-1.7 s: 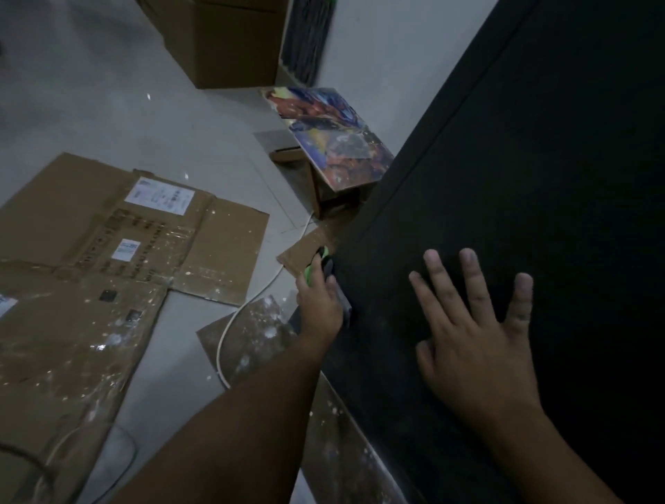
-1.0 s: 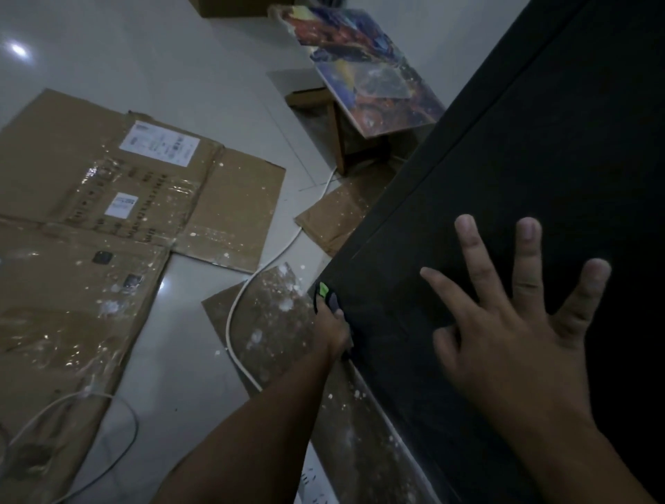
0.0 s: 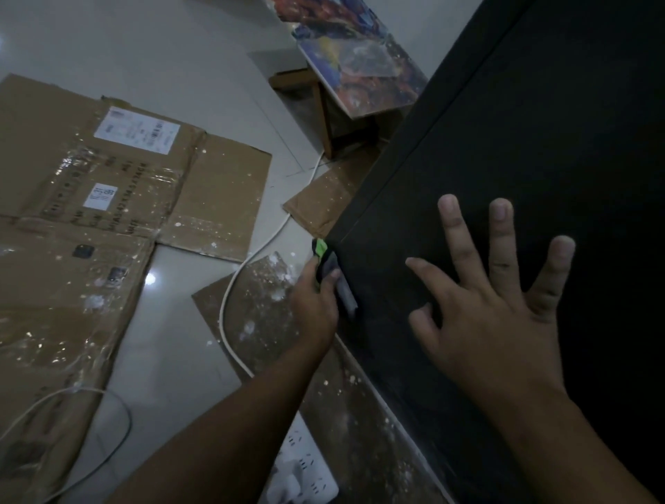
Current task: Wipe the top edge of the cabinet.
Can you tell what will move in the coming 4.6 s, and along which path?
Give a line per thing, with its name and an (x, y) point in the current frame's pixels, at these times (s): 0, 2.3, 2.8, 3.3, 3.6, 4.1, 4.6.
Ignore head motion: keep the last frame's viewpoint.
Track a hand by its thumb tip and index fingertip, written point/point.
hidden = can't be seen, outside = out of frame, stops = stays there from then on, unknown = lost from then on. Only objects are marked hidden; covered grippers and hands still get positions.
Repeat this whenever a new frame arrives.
green and grey microfiber rag: (332, 273) (357, 315) (383, 327) (415, 341) (439, 352) (575, 495) (537, 503)
left hand: (333, 272)/(324, 259) (361, 318)/(354, 308) unknown
right hand: (431, 302)/(428, 260) (514, 390)/(527, 334) unknown

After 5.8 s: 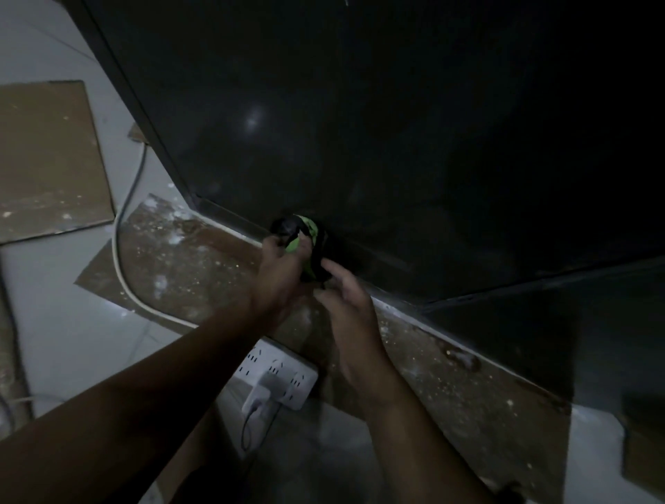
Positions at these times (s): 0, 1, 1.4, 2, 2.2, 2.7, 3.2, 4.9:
green and grey microfiber rag: (301, 241) (297, 256) (308, 258) (395, 304) (388, 304) (466, 304) outside hidden
left hand: (304, 236)/(297, 236) (297, 259)/(278, 241) (308, 260)/(288, 252) (367, 301)/(357, 279) (333, 288)/(326, 274) (373, 285)/(372, 269) (530, 282)/(527, 287) (554, 300)/(569, 270)
right hand: (318, 291)/(319, 261) (492, 306)/(478, 312) (488, 303)/(474, 316) (384, 300)/(359, 289) (380, 299)/(380, 292) (469, 289)/(466, 294) outside unknown

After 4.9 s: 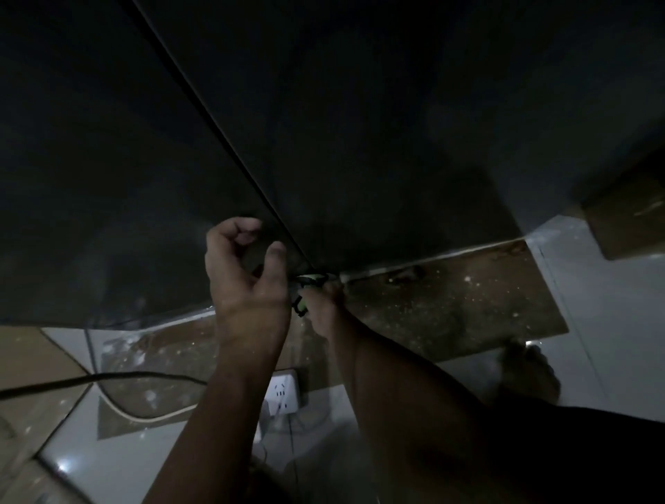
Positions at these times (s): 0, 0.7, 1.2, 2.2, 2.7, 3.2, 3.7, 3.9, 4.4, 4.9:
green and grey microfiber rag: hidden (405, 260) (616, 127) hidden hidden hidden hidden hidden hidden hidden
left hand: (276, 242)/(255, 222) (345, 245)/(335, 207) (419, 120)/outside unknown

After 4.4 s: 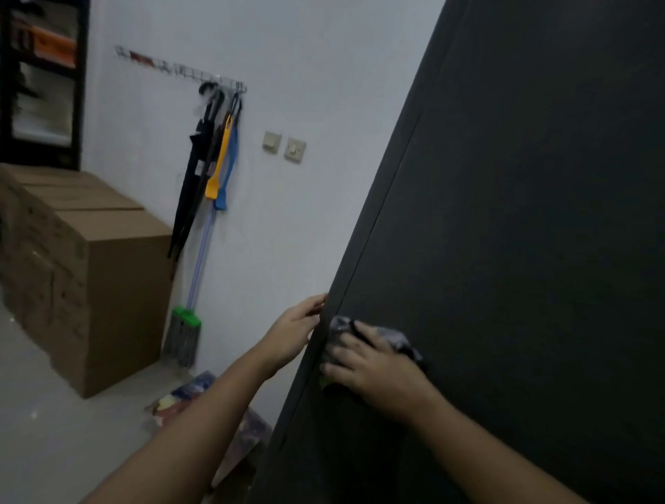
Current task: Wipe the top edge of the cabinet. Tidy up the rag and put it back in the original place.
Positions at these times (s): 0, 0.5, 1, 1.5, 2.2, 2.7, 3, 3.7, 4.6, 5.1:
green and grey microfiber rag: (366, 346) (343, 333) (313, 398) (424, 190) outside outside outside outside outside outside
left hand: (319, 315)/(338, 297) (288, 348)/(309, 356) (291, 338)/(314, 341) (349, 224)/(375, 219) (395, 146)/(409, 119) (410, 105)/(417, 108) (407, 111)/(419, 94) (413, 105)/(406, 68) (528, 93)/(539, 11) outside
right hand: (358, 379)/(336, 365) (329, 355)/(310, 340) (307, 422)/(284, 407) (402, 208)/(383, 193) (491, 10)/outside outside outside outside outside outside

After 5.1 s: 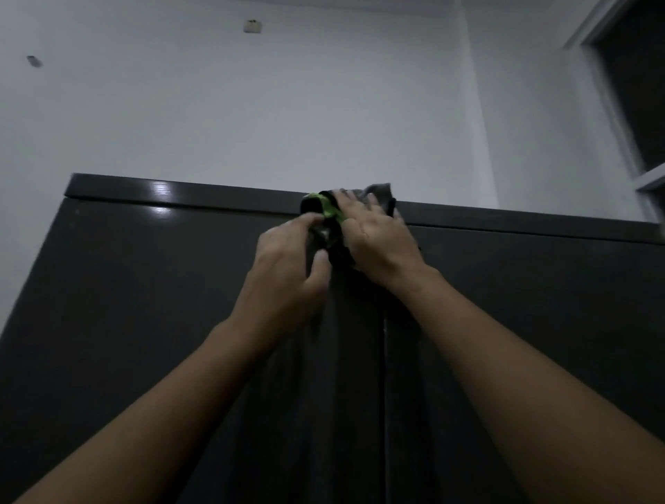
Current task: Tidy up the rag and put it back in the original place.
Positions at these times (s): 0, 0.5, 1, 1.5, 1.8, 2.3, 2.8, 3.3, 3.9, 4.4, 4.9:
green and grey microfiber rag: (348, 216) (380, 230) (538, 233) (613, 236) (664, 293) outside (644, 242) outside (649, 293) outside outside
left hand: (323, 252)/(324, 220) (413, 232)/(388, 203) (572, 237)/(557, 200) (650, 241)/(656, 207) outside outside (662, 250)/outside outside (627, 345)/outside outside outside
right hand: (342, 219)/(332, 187) (529, 274)/(496, 240) outside/(657, 270) outside outside outside outside outside outside/(650, 241) outside outside

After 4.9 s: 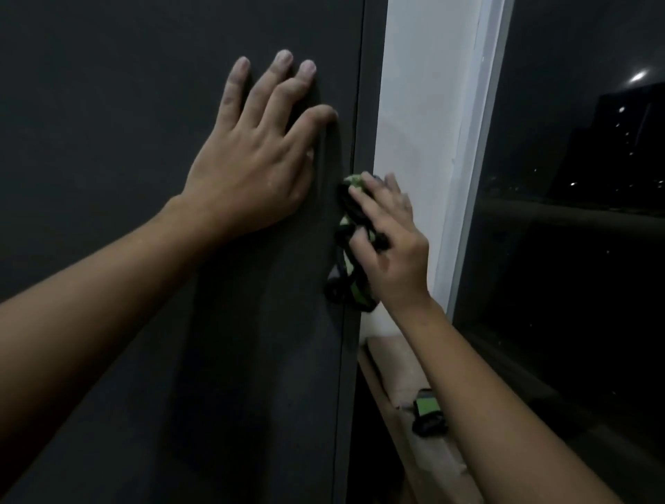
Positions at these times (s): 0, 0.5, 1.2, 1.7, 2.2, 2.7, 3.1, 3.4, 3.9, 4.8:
green and grey microfiber rag: (356, 244) (336, 401) (350, 405) (313, 503) outside outside outside outside outside outside
left hand: (310, 148)/(318, 105) (311, 256)/(326, 209) (295, 339)/(317, 297) (282, 397)/(307, 350) (284, 414)/(308, 365) (284, 447)/(310, 398) (283, 445)/(308, 408) outside/(286, 470) outside (51, 424)/(45, 444)
right hand: (358, 227)/(359, 188) (335, 398)/(321, 372) (358, 383)/(382, 352) (335, 490)/(360, 473) outside outside outside outside outside/(227, 456) (233, 426)/(230, 442)

